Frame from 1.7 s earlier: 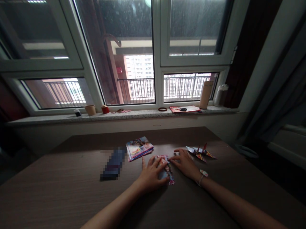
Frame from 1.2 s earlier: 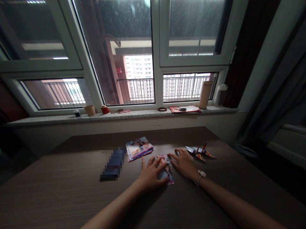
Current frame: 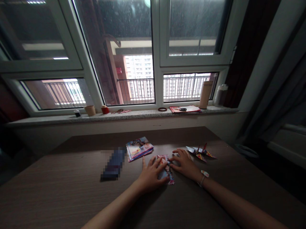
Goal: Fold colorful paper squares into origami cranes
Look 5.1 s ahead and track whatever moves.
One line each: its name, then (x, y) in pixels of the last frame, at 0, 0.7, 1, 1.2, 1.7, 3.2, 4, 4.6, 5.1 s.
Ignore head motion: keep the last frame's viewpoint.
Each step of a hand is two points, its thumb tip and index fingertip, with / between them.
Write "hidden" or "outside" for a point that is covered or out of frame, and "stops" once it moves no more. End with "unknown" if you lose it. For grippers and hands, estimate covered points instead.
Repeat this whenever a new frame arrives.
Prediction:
colorful origami paper sheet: (165, 170) (164, 166) (164, 166) (164, 166) (165, 166) (165, 161) (165, 161) (166, 163) (165, 165)
right hand: (171, 165)/(170, 161) (170, 167)/(168, 161) (171, 172)/(168, 161) (171, 176)/(168, 161) (171, 179)/(168, 161) (172, 168)/(169, 168) (171, 169)/(168, 169) (174, 167)/(172, 165) (171, 171)/(171, 169)

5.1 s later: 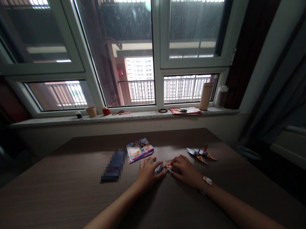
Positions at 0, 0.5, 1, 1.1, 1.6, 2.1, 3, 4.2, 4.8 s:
left hand: (164, 172)/(163, 163) (157, 173)/(160, 164) (166, 180)/(171, 168) (166, 180)/(171, 169) (165, 180)/(167, 172) (155, 178)/(159, 173) (157, 183)/(163, 172) (157, 181)/(162, 171) unknown
right hand: (172, 173)/(172, 171) (177, 167)/(179, 168) (174, 170)/(170, 167) (175, 169)/(171, 168) (175, 168)/(171, 167) (174, 168)/(172, 167) (175, 170)/(170, 168) (178, 168)/(181, 170) (177, 171)/(173, 170)

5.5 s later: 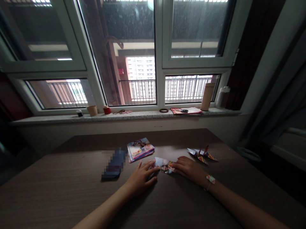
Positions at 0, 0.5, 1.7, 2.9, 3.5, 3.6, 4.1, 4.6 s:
left hand: (156, 180)/(160, 168) (156, 179)/(161, 168) (160, 189)/(166, 175) (160, 188)/(166, 172) (162, 186)/(166, 173) (163, 180)/(165, 173) (163, 173)/(164, 166) (162, 174)/(166, 164)
right hand: (174, 172)/(171, 168) (179, 171)/(175, 173) (172, 172)/(166, 165) stops

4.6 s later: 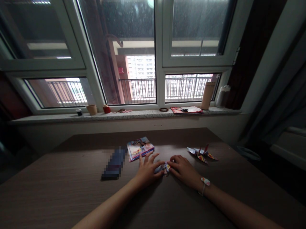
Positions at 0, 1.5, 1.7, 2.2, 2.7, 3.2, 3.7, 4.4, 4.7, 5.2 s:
right hand: (169, 169)/(165, 164) (172, 173)/(167, 173) (173, 173)/(168, 174) (173, 175)/(168, 176) (174, 176)/(167, 176) (173, 177)/(167, 177) (173, 177)/(167, 178) (175, 177)/(167, 177) (175, 176)/(166, 174) (173, 173)/(167, 172)

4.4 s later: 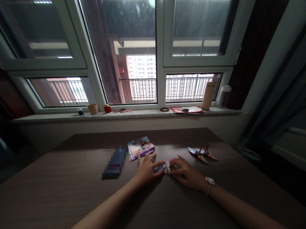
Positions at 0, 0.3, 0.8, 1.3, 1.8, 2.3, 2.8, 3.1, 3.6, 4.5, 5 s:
right hand: (175, 177)/(167, 176) (175, 176)/(167, 174) (173, 173)/(168, 171) (173, 172)/(168, 171) (173, 172)/(168, 171) (173, 172)/(167, 170) (174, 176)/(167, 176) (174, 176)/(167, 175) (172, 172)/(167, 168) (174, 164)/(171, 162) (173, 171)/(167, 168)

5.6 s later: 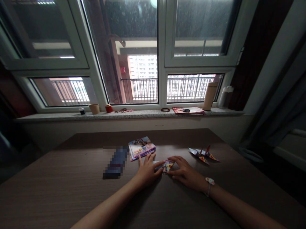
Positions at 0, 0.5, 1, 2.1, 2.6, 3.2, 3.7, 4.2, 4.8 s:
left hand: (162, 169)/(165, 161) (162, 169)/(164, 161) (162, 169)/(164, 161) (164, 171)/(164, 161) (164, 171)/(164, 161) (164, 171)/(164, 162) (165, 176)/(167, 166) stops
right hand: (173, 177)/(166, 174) (173, 179)/(166, 175) (173, 177)/(166, 175) (173, 170)/(170, 169) (176, 162)/(173, 160) (178, 161)/(175, 158) (175, 159)/(175, 160) (174, 162)/(176, 160) (175, 171)/(175, 160)

